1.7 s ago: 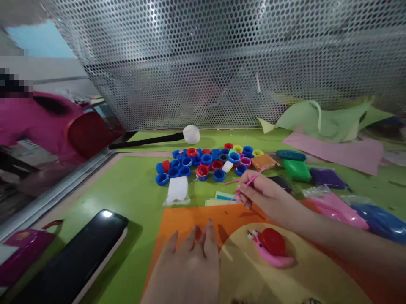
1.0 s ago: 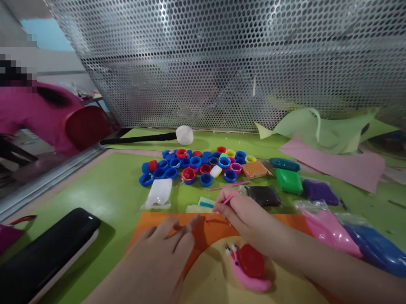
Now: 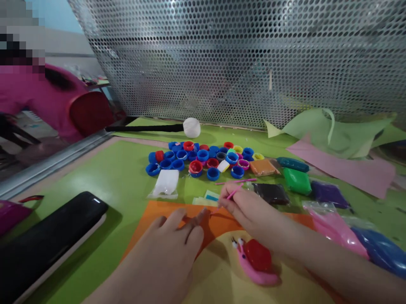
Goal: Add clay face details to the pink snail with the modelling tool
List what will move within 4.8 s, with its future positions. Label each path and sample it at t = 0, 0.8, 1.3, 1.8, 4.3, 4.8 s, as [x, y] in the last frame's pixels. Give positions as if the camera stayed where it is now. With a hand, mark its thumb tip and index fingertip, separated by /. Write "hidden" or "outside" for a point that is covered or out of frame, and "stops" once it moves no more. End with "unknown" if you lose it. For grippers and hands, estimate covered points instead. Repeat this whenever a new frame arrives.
pink modelling tool: [230, 195] [251, 182] [247, 185] [250, 184] [275, 173] [269, 180]
dark brown clay packet: [271, 193] [271, 193] [271, 193] [271, 193] [258, 191] [251, 192]
left hand: [186, 255]/[205, 233] [196, 230]/[208, 218] [203, 226]/[218, 219] [193, 220]/[215, 202] unknown
right hand: [223, 198]/[228, 206] [245, 178]/[241, 188] [240, 181]/[235, 186] [239, 181]/[235, 183] [259, 193]/[260, 184] [254, 200]/[252, 192]

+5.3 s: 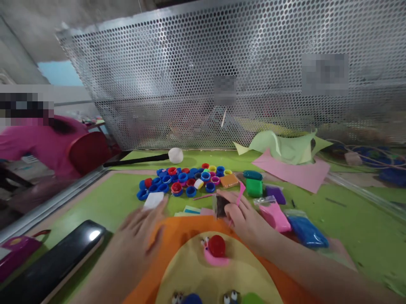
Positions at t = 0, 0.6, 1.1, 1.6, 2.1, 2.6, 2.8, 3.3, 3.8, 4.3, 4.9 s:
pink modelling tool: [239, 197] [243, 211] [247, 204] [238, 205] [233, 208] [236, 210] [242, 207] [239, 200] [242, 201] stops
dark brown clay packet: [222, 206] [219, 214] [223, 211] [219, 211] [216, 213] [216, 217] [221, 215] [222, 207] [223, 207] [223, 209] [218, 208]
left hand: [155, 228]/[169, 210] [204, 220]/[211, 211] [208, 215]/[203, 191] [207, 210]/[194, 178] [206, 208]/[195, 177] [207, 209]/[203, 185] [193, 201]/[195, 194] [184, 227]/[186, 202] unknown
right hand: [224, 212]/[222, 213] [226, 219]/[225, 233] [230, 217]/[233, 230] [229, 214]/[227, 226] [220, 215]/[219, 221] [217, 222]/[213, 217] [219, 220]/[216, 212] [220, 211]/[220, 203] [226, 212]/[231, 216] [225, 215]/[230, 215] [224, 211]/[229, 209]

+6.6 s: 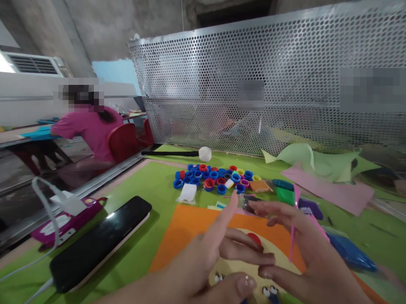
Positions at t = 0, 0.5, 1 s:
pink modelling tool: [294, 220] [284, 221] [283, 223]
left hand: [260, 297]/[238, 196] [254, 268]/[240, 201] outside/[248, 213]
right hand: [257, 257]/[260, 211] [260, 254]/[259, 208] [262, 269]/[252, 210]

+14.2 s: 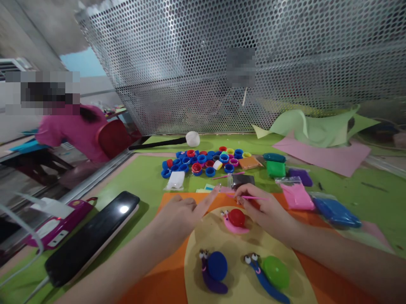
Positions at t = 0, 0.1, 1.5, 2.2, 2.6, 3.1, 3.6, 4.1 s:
pink modelling tool: [244, 197] [245, 197] [249, 197] [254, 198] [257, 221] [263, 221] [262, 218] [261, 215]
right hand: [236, 198]/[236, 201] [236, 198]/[236, 200] [235, 196]/[235, 199] [243, 196]/[237, 201] [231, 237]/[240, 230] [238, 236]/[240, 225] [240, 240]/[239, 218] [241, 248]/[236, 214]

